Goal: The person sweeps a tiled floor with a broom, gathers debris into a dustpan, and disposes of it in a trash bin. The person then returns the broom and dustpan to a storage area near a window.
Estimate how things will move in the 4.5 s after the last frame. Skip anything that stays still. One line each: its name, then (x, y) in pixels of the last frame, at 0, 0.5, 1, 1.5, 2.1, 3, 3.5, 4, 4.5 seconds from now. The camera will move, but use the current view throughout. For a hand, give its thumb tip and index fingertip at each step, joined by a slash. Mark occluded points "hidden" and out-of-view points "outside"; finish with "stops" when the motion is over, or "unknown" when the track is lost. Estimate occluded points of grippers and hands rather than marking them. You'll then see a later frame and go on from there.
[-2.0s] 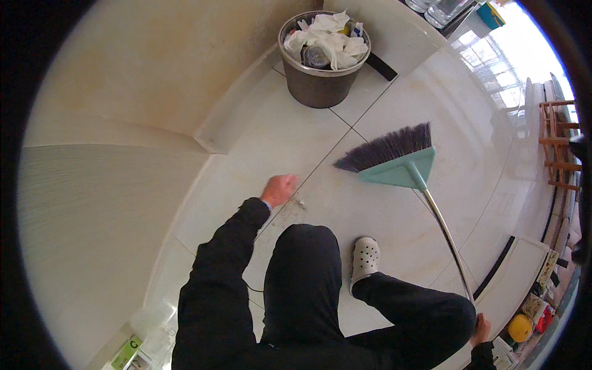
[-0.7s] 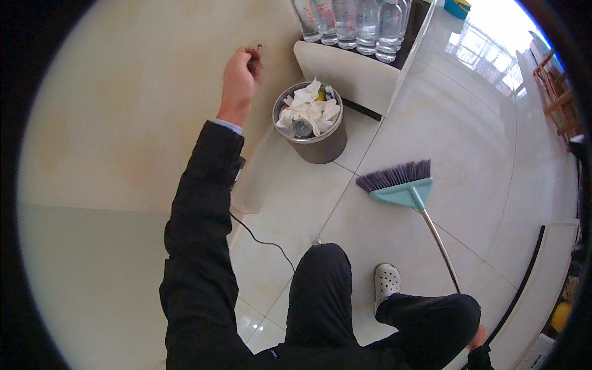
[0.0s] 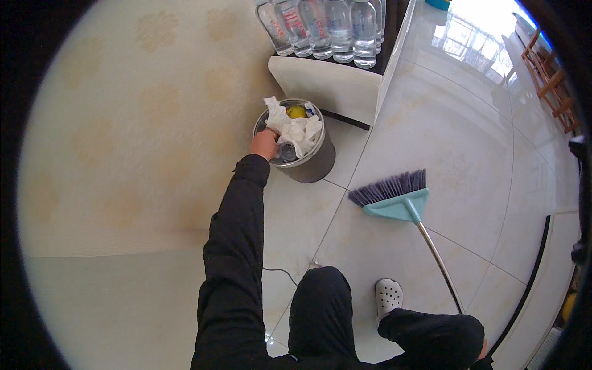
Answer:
left hand: (276, 141)/(277, 137) (272, 143)/(270, 138) (250, 105)/(249, 105) (257, 148)/(257, 147) (276, 159)/(274, 158) (273, 145)/(278, 140) (285, 123)/(277, 114) (275, 146)/(271, 140) (274, 155)/(275, 153)

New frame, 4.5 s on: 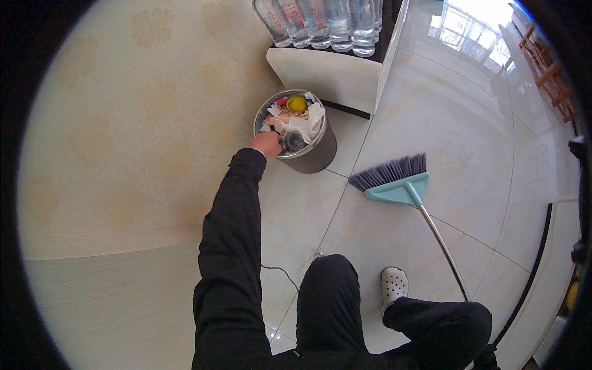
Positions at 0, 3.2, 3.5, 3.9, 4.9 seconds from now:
teal broom with metal handle: hidden (422, 205) (424, 198) (426, 195) (341, 285)
left hand: (276, 145)/(277, 143) (282, 133)/(276, 134) (280, 142)/(279, 138) (285, 179)/(265, 168) outside

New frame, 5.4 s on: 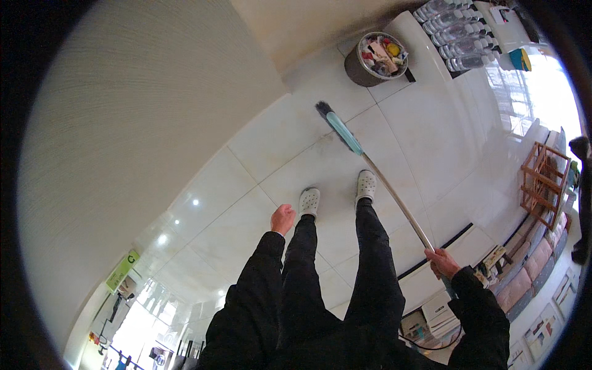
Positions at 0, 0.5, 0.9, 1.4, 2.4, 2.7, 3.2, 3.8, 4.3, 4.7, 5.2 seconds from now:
teal broom with metal handle: (377, 172) (404, 151) (409, 134) (411, 139) (415, 156) (418, 154) (420, 148) (418, 142) (414, 139) (413, 140) (415, 144)
left hand: (294, 210)/(290, 205) (319, 170)/(313, 163) (335, 134)/(331, 121) (315, 136)/(312, 136) (356, 113)/(354, 104) (346, 111)/(343, 117) (307, 126)/(303, 130) (322, 137)/(317, 133) (319, 131)/(317, 130) (333, 132)/(332, 128) (333, 120)/(332, 121)
right hand: (427, 250)/(432, 260) (473, 202)/(484, 210) (488, 165)/(494, 163) (487, 175)/(490, 174) (496, 197)/(497, 198) (494, 199)/(495, 199) (495, 199)/(497, 197) (498, 199)/(500, 193) (495, 192)/(497, 184) (492, 192)/(495, 188) (488, 191)/(490, 192)

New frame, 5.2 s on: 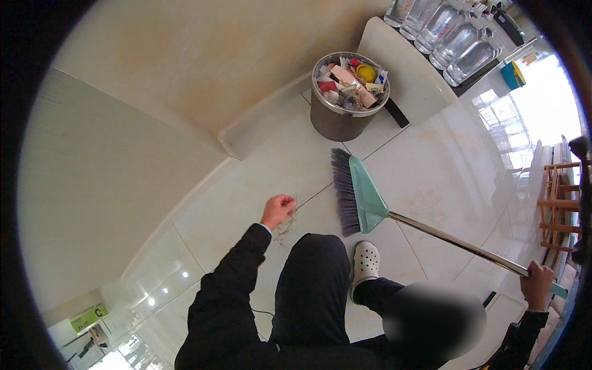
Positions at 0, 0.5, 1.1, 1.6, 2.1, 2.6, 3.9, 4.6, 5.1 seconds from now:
teal broom with metal handle: (418, 226) (416, 228) (414, 233) (412, 233) hidden hidden (193, 318) (233, 344) (278, 323)
left hand: (293, 203)/(293, 203) (296, 144)/(300, 143) (353, 53)/(347, 52) (335, 58)/(325, 52) (321, 87)/(301, 75) (263, 154)/(256, 152) (229, 323)/(247, 321) (329, 356)/(335, 362) (338, 311)/(347, 319)
right hand: (530, 273)/(533, 274) (523, 279)/(527, 278) (514, 285)/(517, 286) (512, 284)/(516, 284) unknown

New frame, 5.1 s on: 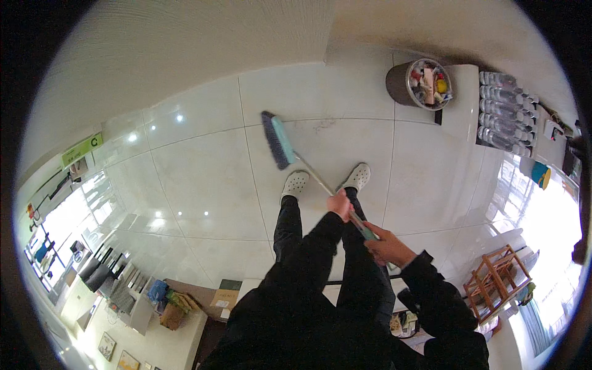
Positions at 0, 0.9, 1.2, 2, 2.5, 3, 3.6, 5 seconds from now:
teal broom with metal handle: (316, 178) (334, 163) (335, 162) (381, 143) (344, 187) (309, 200) (290, 258) (207, 250)
left hand: (342, 191)/(344, 198) (357, 201)/(353, 203) (355, 198)/(345, 195) (325, 204)/(328, 209) (250, 225)/(251, 227) (245, 233)/(247, 233) (234, 265)/(236, 265) (200, 265)/(203, 265)
right hand: (365, 246)/(363, 223) (377, 263)/(370, 248) (372, 251)/(362, 240) (391, 231)/(404, 202) (371, 289)/(384, 262) (321, 280)/(334, 254) (299, 280)/(305, 286) (233, 314)/(247, 297)

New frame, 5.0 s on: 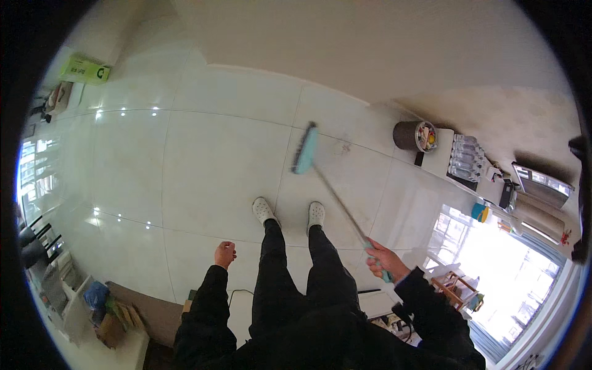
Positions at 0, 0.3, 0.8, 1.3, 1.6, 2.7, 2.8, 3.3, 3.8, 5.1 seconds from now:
teal broom with metal handle: (333, 192) (297, 196) (383, 184) (364, 166) (352, 154) (288, 165) (288, 166) (122, 126) hidden hidden
left hand: (233, 243)/(233, 245) (244, 243)/(243, 244) (280, 240)/(278, 240) (277, 246)/(274, 248) (278, 248)/(275, 248) (174, 285)/(178, 284) (154, 289)/(159, 288) (86, 265)/(90, 264) (69, 259)/(70, 260) unknown
right hand: (367, 249)/(363, 240) (343, 231)/(337, 223) (417, 218)/(411, 210) (400, 205)/(391, 195) (378, 184)/(371, 178) (331, 190)/(331, 181) (326, 187)/(326, 185) (133, 113)/(129, 112) unknown

